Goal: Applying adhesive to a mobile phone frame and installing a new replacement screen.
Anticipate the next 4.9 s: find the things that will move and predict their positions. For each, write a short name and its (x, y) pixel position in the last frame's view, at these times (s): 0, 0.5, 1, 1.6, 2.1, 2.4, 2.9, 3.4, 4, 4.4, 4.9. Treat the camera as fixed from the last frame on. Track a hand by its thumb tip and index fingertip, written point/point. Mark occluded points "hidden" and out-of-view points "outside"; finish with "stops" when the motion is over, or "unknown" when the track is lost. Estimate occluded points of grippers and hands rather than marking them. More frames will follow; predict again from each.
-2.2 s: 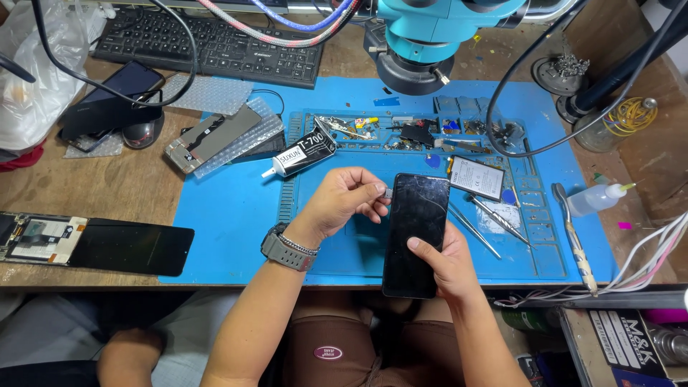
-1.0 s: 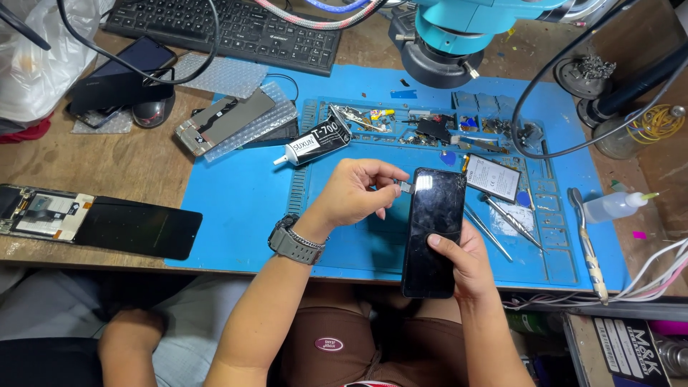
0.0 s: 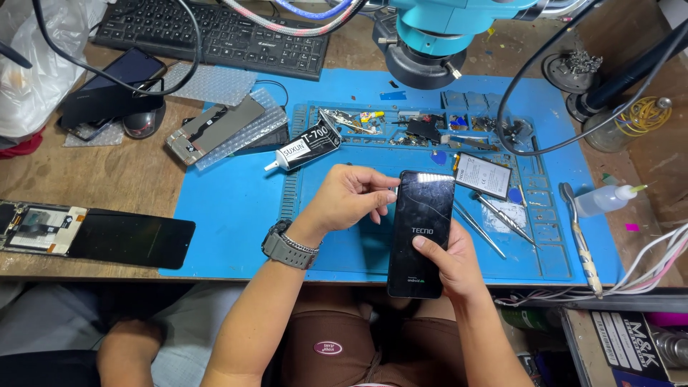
dark blue Tecno smartphone with cracked screen: (420, 234) (419, 244) (420, 247) (421, 241) (417, 251) (414, 249) stops
left hand: (392, 199)/(396, 184) (394, 213)/(402, 178) (392, 210)/(402, 180) (394, 208)/(400, 179) (331, 259)/(337, 281) (238, 289)/(215, 295) (221, 276)/(203, 273) (236, 289)/(226, 285) (234, 279)/(227, 270) (230, 277)/(221, 271) (233, 281)/(229, 279)
right hand: (416, 238)/(420, 222) (415, 248)/(417, 231) (418, 251)/(418, 233) (416, 246)/(417, 230) (411, 255)/(413, 242) (409, 255)/(411, 241) stops

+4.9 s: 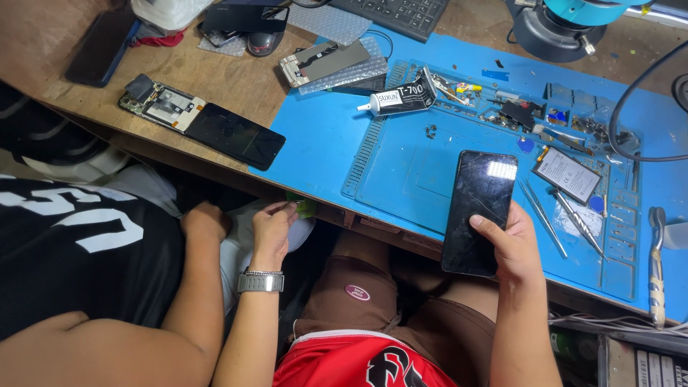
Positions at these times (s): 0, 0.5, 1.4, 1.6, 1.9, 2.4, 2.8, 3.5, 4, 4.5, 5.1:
dark blue Tecno smartphone with cracked screen: (478, 213) (478, 213) (479, 211) (479, 213) (479, 212) (444, 223) (431, 251) (413, 287) (423, 294) (413, 282) (414, 277)
left hand: (297, 202)/(293, 201) (299, 206)/(295, 203) (298, 200)/(295, 208) (299, 205)/(296, 211) (297, 206)/(296, 209) (378, 262)/(359, 223) (413, 252)/(381, 205) (413, 253)/(421, 221) (439, 276)/(451, 232) (429, 250)/(429, 240) (434, 250)/(432, 242)
right hand: (472, 214)/(479, 202) (472, 215)/(479, 203) (472, 215)/(478, 202) (472, 215)/(479, 202) (472, 214)/(479, 202) (444, 243)/(449, 221) (428, 273)/(419, 247) (459, 246)/(451, 231) (454, 239)/(452, 240) (456, 260)/(451, 266) (449, 261)/(446, 259)

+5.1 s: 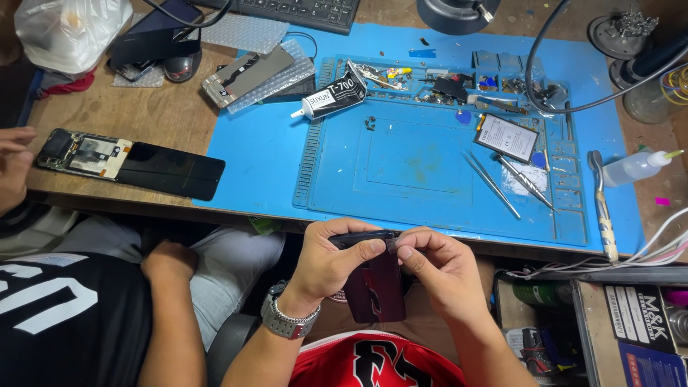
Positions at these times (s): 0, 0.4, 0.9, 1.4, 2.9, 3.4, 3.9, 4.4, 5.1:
dark blue Tecno smartphone with cracked screen: (371, 275) (368, 275) (360, 271) (361, 271) (365, 283) (369, 318) (365, 321) (355, 330) (366, 288)
left hand: (383, 244)/(381, 237) (382, 245)/(380, 237) (376, 244)/(375, 236) (376, 244)/(374, 235) (375, 254)/(375, 244) (374, 267)/(372, 265) (367, 277)/(373, 273) (346, 282)/(362, 282) (365, 243)/(357, 248)
right hand: (402, 251)/(399, 250) (396, 250)/(398, 250) (391, 245)/(393, 254) (390, 244)/(391, 251) (388, 262)/(391, 248) (390, 271)/(389, 278) (385, 279)/(388, 292) (356, 307)/(367, 306) (375, 300)/(372, 279)

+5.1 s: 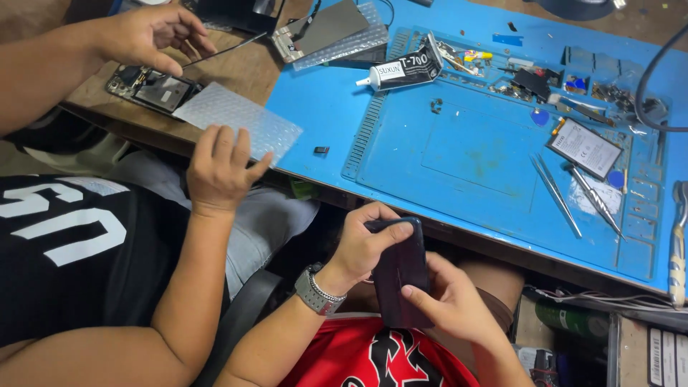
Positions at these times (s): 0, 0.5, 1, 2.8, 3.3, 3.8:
dark blue Tecno smartphone with cracked screen: (401, 273) (405, 266) (404, 267) (409, 267) (407, 267) (420, 263)
left hand: (411, 228)/(401, 231) (249, 138)/(233, 119) (261, 153)/(266, 134) unknown
right hand: (407, 286)/(406, 266) (412, 282)/(403, 275) (412, 282)/(402, 275) (415, 282)/(408, 280) (414, 282)/(407, 279) (427, 280)/(416, 272)

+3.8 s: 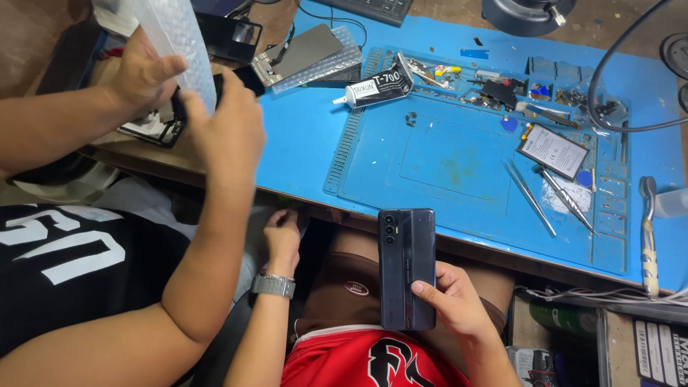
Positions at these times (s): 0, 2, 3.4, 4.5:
dark blue Tecno smartphone with cracked screen: (407, 269) (393, 237) (394, 238) (393, 246)
left hand: (192, 110)/(216, 71) (403, 239)/(407, 206) (408, 239)/(402, 224) (410, 250)/(406, 226)
right hand: (415, 284)/(405, 278) (457, 262)/(454, 268) (423, 250)/(425, 262) (423, 262)/(427, 242)

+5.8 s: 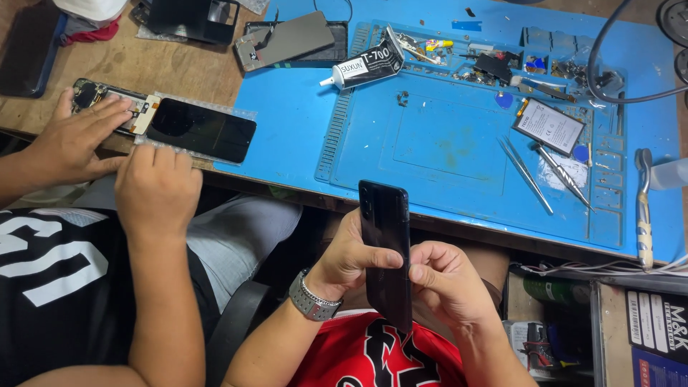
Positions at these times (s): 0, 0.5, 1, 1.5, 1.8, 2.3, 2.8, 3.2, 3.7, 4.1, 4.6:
dark blue Tecno smartphone with cracked screen: (386, 255) (389, 237) (393, 219) (418, 191) (418, 192) (417, 192) (417, 192) (418, 193) (418, 192) (418, 199) (365, 254)
left hand: (402, 260)/(399, 225) (406, 236)/(404, 214) (367, 226)/(368, 220) (263, 190)/(261, 188) (270, 185)/(267, 176) (277, 190)/(272, 182) (277, 186)/(273, 183) (276, 190)/(273, 187) (280, 189)/(276, 187) (336, 227)/(333, 223) (370, 261)/(387, 220)
right hand: (410, 270)/(411, 269) (416, 244)/(415, 248) (404, 253)/(400, 250) (423, 225)/(420, 224) (422, 224)/(419, 223) (422, 224)/(419, 222) (421, 224)/(419, 223) (422, 225)/(420, 224) (423, 224)/(419, 222) (422, 236)/(419, 233) (423, 238)/(417, 231)

